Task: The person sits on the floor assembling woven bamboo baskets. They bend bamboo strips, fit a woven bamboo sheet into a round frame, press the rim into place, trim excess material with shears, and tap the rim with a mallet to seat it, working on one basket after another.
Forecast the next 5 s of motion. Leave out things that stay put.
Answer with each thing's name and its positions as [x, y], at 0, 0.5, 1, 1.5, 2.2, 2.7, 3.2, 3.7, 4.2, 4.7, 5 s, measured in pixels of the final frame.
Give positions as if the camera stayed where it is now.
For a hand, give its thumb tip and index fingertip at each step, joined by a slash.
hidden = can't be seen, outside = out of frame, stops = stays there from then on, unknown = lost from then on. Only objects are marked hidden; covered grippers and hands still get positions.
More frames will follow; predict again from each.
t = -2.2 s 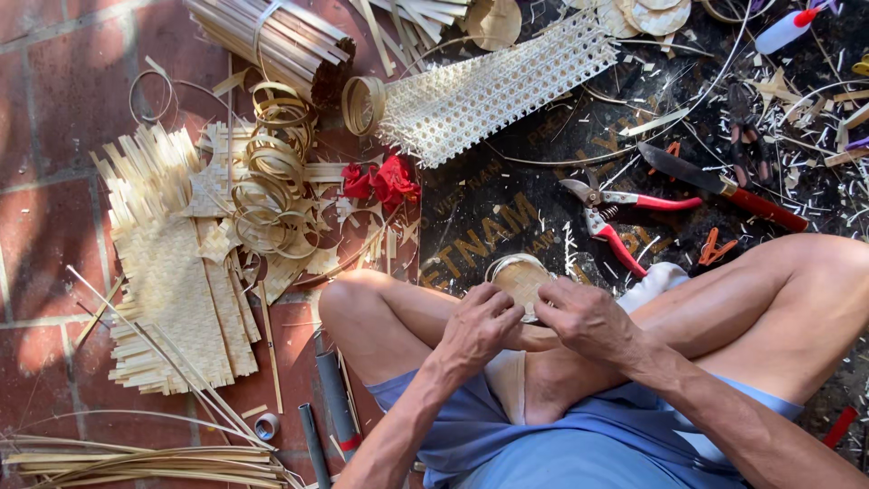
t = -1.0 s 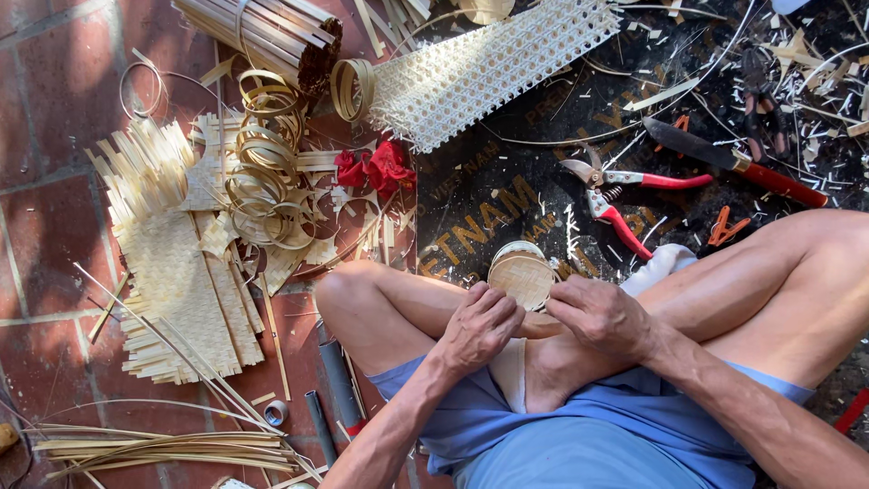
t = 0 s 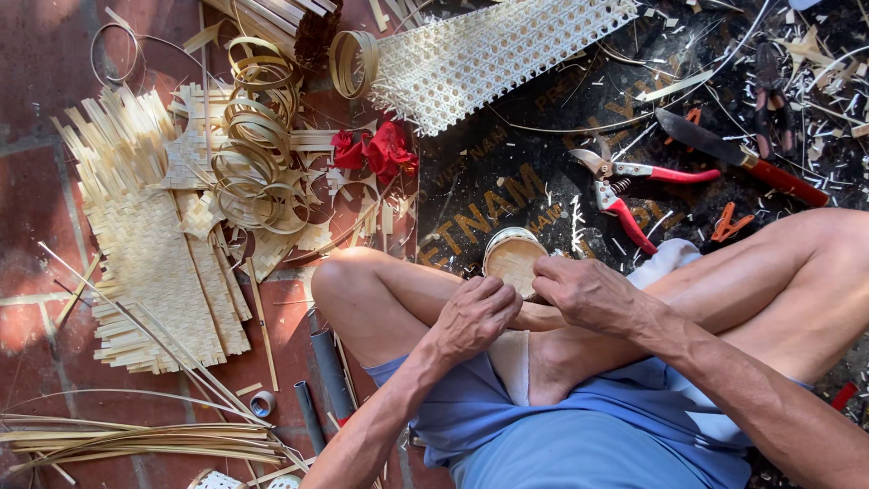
left hand: [509, 320]/[517, 301] [514, 321]/[523, 294] [516, 311]/[520, 291] [512, 317]/[520, 295] [528, 311]/[531, 289] [531, 304]/[519, 294] [526, 293]/[519, 293] [531, 313]/[533, 289] [541, 303]/[527, 304] [540, 299]/[529, 307] [539, 297]/[533, 298]
right hand: [549, 295]/[547, 289] [544, 303]/[544, 298] [558, 288]/[551, 271] [547, 294]/[562, 279] [552, 290]/[558, 276] [567, 278]/[574, 270] [563, 275]/[571, 268] [555, 293]/[565, 284] [584, 290]/[570, 281] [558, 289]/[572, 283] [551, 286]/[561, 281]

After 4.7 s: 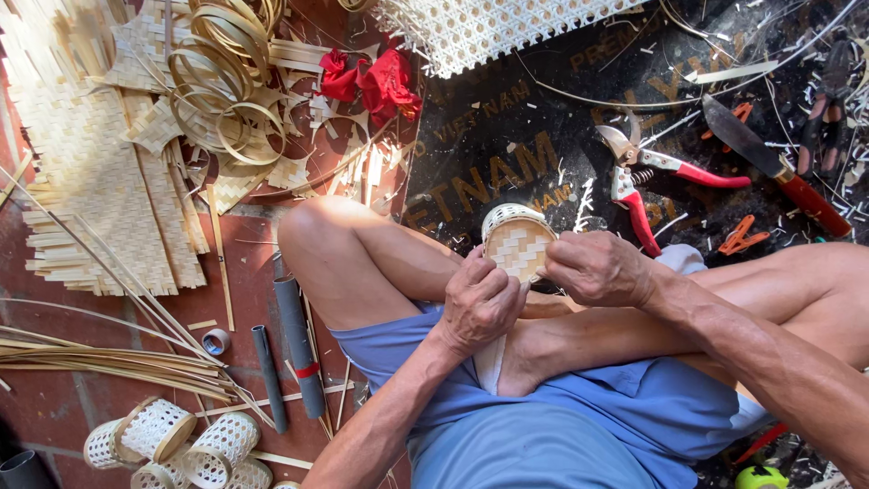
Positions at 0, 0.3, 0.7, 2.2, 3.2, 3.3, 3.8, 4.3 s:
left hand: [525, 281]/[512, 289] [523, 278]/[517, 279] [501, 305]/[511, 275] [520, 272]/[517, 266] [505, 273]/[515, 266] [507, 273]/[515, 266] [505, 276]/[512, 271] [514, 283]/[516, 275]
right hand: [544, 274]/[560, 271] [538, 269]/[549, 267] [537, 269]/[547, 267] [547, 269]/[565, 253] [522, 279]/[526, 269] [522, 272]/[524, 263] [523, 276]/[528, 270] [535, 223]/[543, 214]

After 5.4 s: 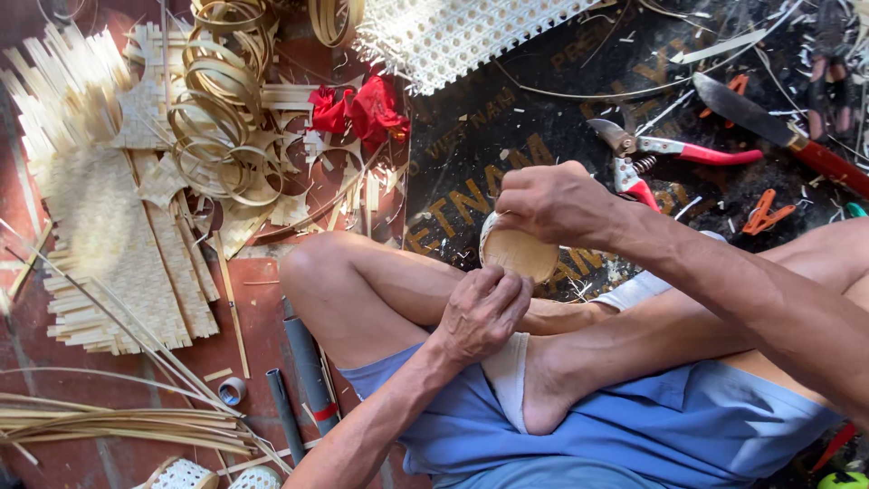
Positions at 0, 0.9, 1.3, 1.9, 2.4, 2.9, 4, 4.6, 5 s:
small round woven bamboo basket: [519, 249] [513, 243] [489, 256] [525, 253] [534, 251] [547, 256] [525, 225] [539, 225] [539, 225]
gray pipe with red tape band: [311, 378] [311, 378] [311, 378] [311, 378] [311, 378] [311, 378] [311, 378] [326, 345] [393, 342]
left hand: [520, 310]/[529, 278] [512, 295]/[523, 270] [525, 271]/[520, 251] [499, 229]/[495, 208] [510, 222]/[508, 212] [509, 240]/[515, 222] [497, 226]/[498, 209] [345, 337]/[311, 336] [439, 313]/[391, 290]
right hand: [501, 227]/[512, 212] [530, 255]/[530, 241] [545, 229]/[539, 215] [565, 198]/[557, 187] [560, 204]/[557, 198] [582, 220]/[568, 209] [518, 272]/[520, 256] [696, 202]/[706, 196] [653, 294]/[588, 223]

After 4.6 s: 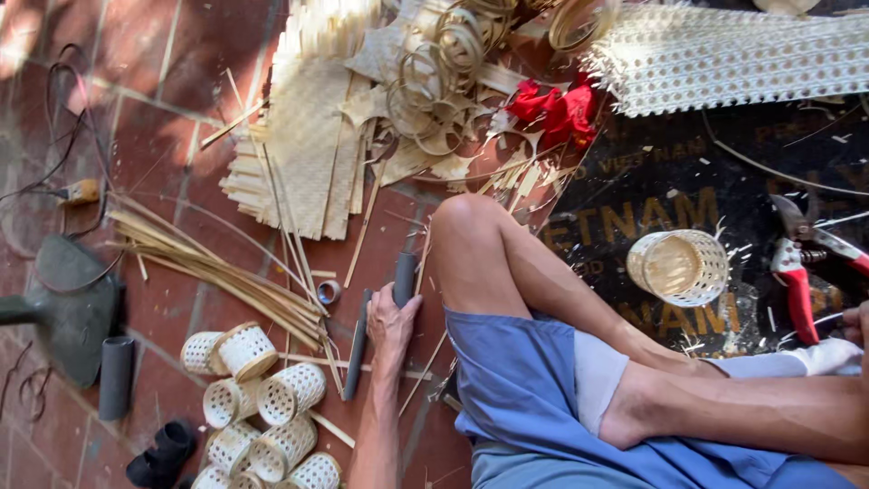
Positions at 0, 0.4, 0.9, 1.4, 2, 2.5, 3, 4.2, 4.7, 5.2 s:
small round woven bamboo basket: [678, 268] [678, 268] [638, 273] [626, 327] [653, 336] [662, 341] [657, 339] [648, 334] [654, 338] [668, 345]
gray pipe with red tape band: [402, 292] [550, 306] [776, 381] [721, 381] [714, 400] [731, 342] [732, 357] [756, 366] [748, 363] [774, 383]
left hand: [413, 295]/[386, 280] [543, 301]/[516, 262] [618, 262]/[620, 238] [597, 307]/[604, 280] [616, 331]/[620, 310] [621, 335]/[627, 316] [621, 336]/[627, 317] [626, 314]/[670, 303] [643, 315]/[671, 281] [647, 325]/[673, 310]
right hand: [807, 327]/[820, 326] [769, 367]/[717, 285] outside outside outside [803, 434]/[775, 396] [780, 458]/[752, 425] [818, 474]/[768, 431] [727, 442]/[703, 411] [781, 488]/[752, 443]

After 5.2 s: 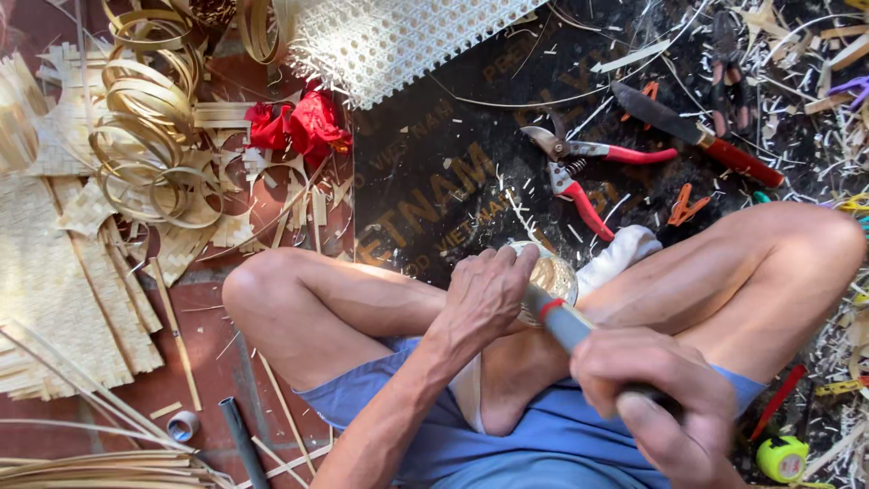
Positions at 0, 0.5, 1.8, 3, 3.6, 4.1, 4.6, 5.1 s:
small round woven bamboo basket: [540, 281] [535, 281] [533, 283] [546, 284] [531, 271] [532, 271] [537, 254] [524, 260]
gray pipe with red tape band: [577, 336] [579, 329] [587, 326] [578, 314] [639, 152] [423, 140] [277, 195] [291, 191]
left hand: [514, 275]/[527, 251] [517, 296]/[520, 250] [528, 257]/[556, 246] [576, 257]/[578, 262] [492, 246]/[499, 235] [503, 282]/[497, 272] [517, 275]/[506, 247] [495, 267]/[491, 253]
right hand: [635, 416]/[602, 381] [626, 383]/[589, 345] [641, 379]/[600, 354] [631, 377]/[603, 360] [580, 247]/[569, 234] [405, 285]/[396, 282] [290, 261]/[248, 247] [556, 262]/[557, 253]

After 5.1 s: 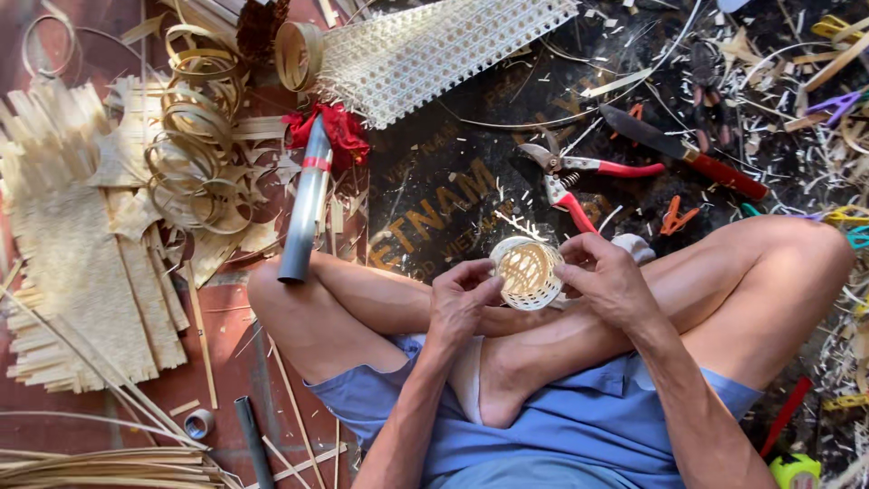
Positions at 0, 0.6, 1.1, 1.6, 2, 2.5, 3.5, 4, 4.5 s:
small round woven bamboo basket: [527, 273] [513, 271] [512, 270] [507, 276] [507, 272] [516, 269] [513, 243] [506, 262] [505, 267]
left hand: [499, 279]/[495, 266] [503, 302]/[499, 287] [496, 249]/[485, 250] [492, 251]/[501, 238] [498, 248]/[498, 234] [501, 243]/[503, 235] [490, 206]/[493, 216] [488, 256]/[483, 235] [482, 259]/[475, 241]
right hand: [558, 275]/[559, 266] [550, 284]/[550, 266] [516, 248]/[533, 247] [506, 255]/[508, 242] [507, 243]/[508, 228] [513, 241]/[520, 232] [528, 212]/[531, 207] [520, 226]/[540, 236] [522, 253]/[529, 250]

